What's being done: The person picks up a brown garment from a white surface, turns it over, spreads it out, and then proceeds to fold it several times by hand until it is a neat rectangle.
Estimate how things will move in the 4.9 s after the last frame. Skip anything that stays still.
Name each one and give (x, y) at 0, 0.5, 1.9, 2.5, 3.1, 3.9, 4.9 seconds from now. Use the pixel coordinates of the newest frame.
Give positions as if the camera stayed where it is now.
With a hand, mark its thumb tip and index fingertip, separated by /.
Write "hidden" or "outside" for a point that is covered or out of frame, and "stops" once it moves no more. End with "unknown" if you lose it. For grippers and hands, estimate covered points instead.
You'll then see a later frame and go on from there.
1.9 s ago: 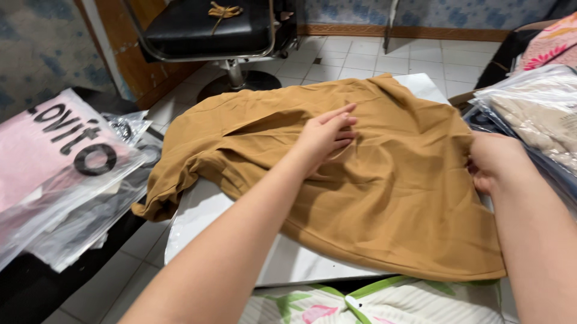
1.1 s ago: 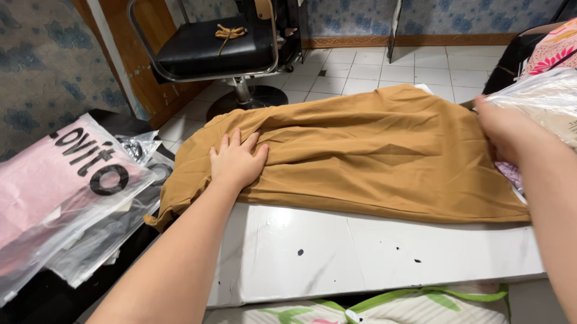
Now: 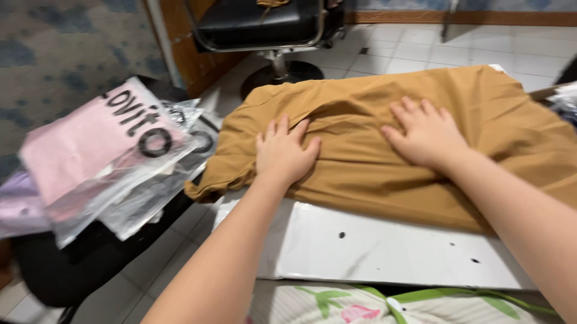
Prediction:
brown dress: (370, 153) (372, 170) (378, 188) (355, 180) (351, 151) (355, 125) (356, 127)
left hand: (318, 140)/(305, 118) (296, 165)/(288, 163) (265, 143)/(265, 139) (228, 101)/(232, 107) (248, 59)/(245, 60) (282, 88)/(277, 84) (288, 71)/(283, 71)
right hand: (387, 131)/(398, 105) (389, 175)/(409, 139) (374, 110)/(383, 102) (346, 107)/(351, 89) (359, 90)/(366, 75) (343, 64)/(346, 52) (321, 81)/(322, 67)

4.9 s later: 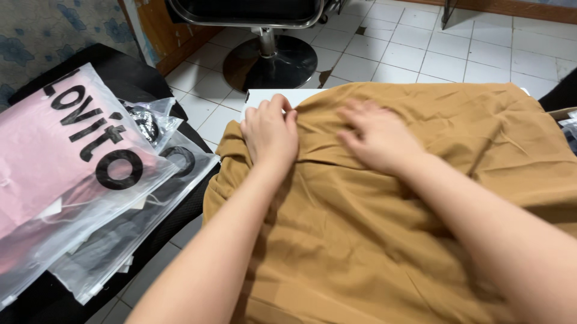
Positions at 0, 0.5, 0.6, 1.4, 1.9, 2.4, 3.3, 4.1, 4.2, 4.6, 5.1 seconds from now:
brown dress: (388, 212) (417, 209) (421, 208) (417, 242) (392, 204) (389, 221) (411, 182) (418, 156) (424, 142) (452, 142) (472, 208)
left hand: (294, 113)/(287, 112) (283, 96)/(278, 94) (279, 94)/(274, 92) (322, 175)/(310, 134) (377, 119)/(361, 87) (277, 124)/(249, 92) (357, 76)/(351, 53) (308, 127)/(289, 101) (308, 118)/(288, 99) (278, 185)/(284, 166) (200, 161)/(208, 150)
right hand: (342, 133)/(343, 108) (316, 167)/(318, 132) (323, 173)/(324, 141) (347, 165)/(356, 130) (400, 122)/(404, 95) (345, 153)/(353, 115) (432, 113)/(437, 100) (380, 138)/(393, 103) (393, 125)/(396, 91) (402, 167)/(408, 124) (419, 217)/(423, 207)

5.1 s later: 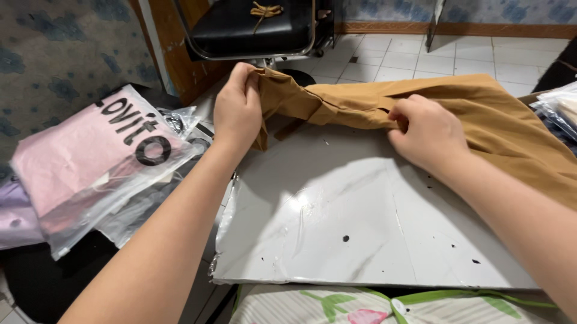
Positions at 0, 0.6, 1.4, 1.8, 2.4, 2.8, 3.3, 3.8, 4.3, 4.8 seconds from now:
brown dress: (424, 103) (456, 139) (430, 151) (426, 142) (433, 165) (417, 159) (404, 177) (416, 235) (405, 222) (417, 245)
left hand: (253, 78)/(257, 73) (322, 179)/(322, 176) (233, 160)/(223, 179) (241, 161)/(238, 164) (275, 175)/(270, 158) (335, 121)/(331, 101) (321, 167)/(308, 135) (312, 230)/(296, 199) (317, 140)/(304, 113) (302, 158)/(286, 156)
right hand: (396, 126)/(399, 119) (432, 133)/(412, 125) (358, 165)/(374, 133) (360, 162)/(372, 129) (384, 206)/(369, 176) (368, 218)/(366, 211) (411, 152)/(411, 123) (432, 224)/(438, 191) (432, 132)/(439, 109) (426, 130)/(426, 116)

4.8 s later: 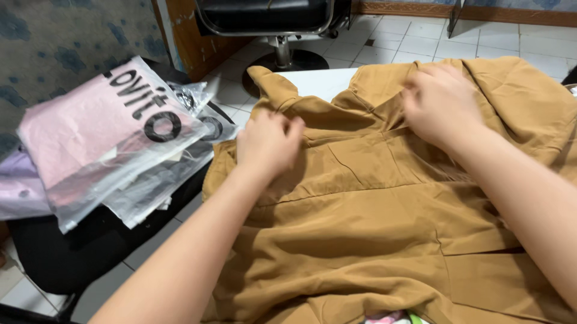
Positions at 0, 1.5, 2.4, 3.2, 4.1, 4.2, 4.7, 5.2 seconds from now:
brown dress: (401, 198) (401, 194) (393, 195) (404, 186) (402, 138) (397, 142) (403, 121) (418, 119)
left hand: (297, 124)/(282, 126) (294, 110)/(274, 90) (290, 104)/(273, 102) (293, 105)/(271, 81) (329, 117)/(315, 90) (344, 157)/(330, 125) (308, 114)/(301, 91) (298, 131)/(303, 102)
right hand: (407, 94)/(407, 83) (395, 110)/(393, 99) (344, 67)/(341, 63) (429, 119)/(426, 95) (418, 127)/(428, 97) (426, 144)/(451, 117) (388, 101)/(412, 75) (356, 176)/(372, 136)

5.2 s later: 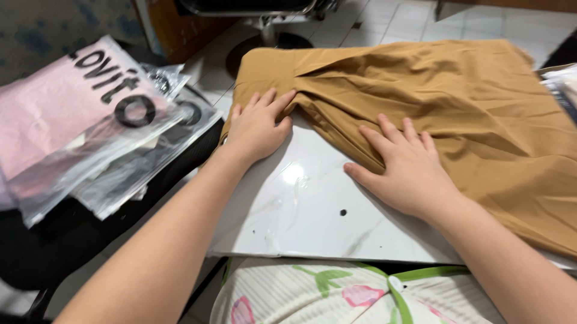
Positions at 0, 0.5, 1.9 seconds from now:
brown dress: (415, 108) (434, 94) (398, 111)
left hand: (288, 123)/(293, 91) (268, 111)/(281, 96) (266, 112)/(261, 115)
right hand: (350, 170)/(366, 126) (447, 152)/(418, 122) (421, 126)/(439, 98)

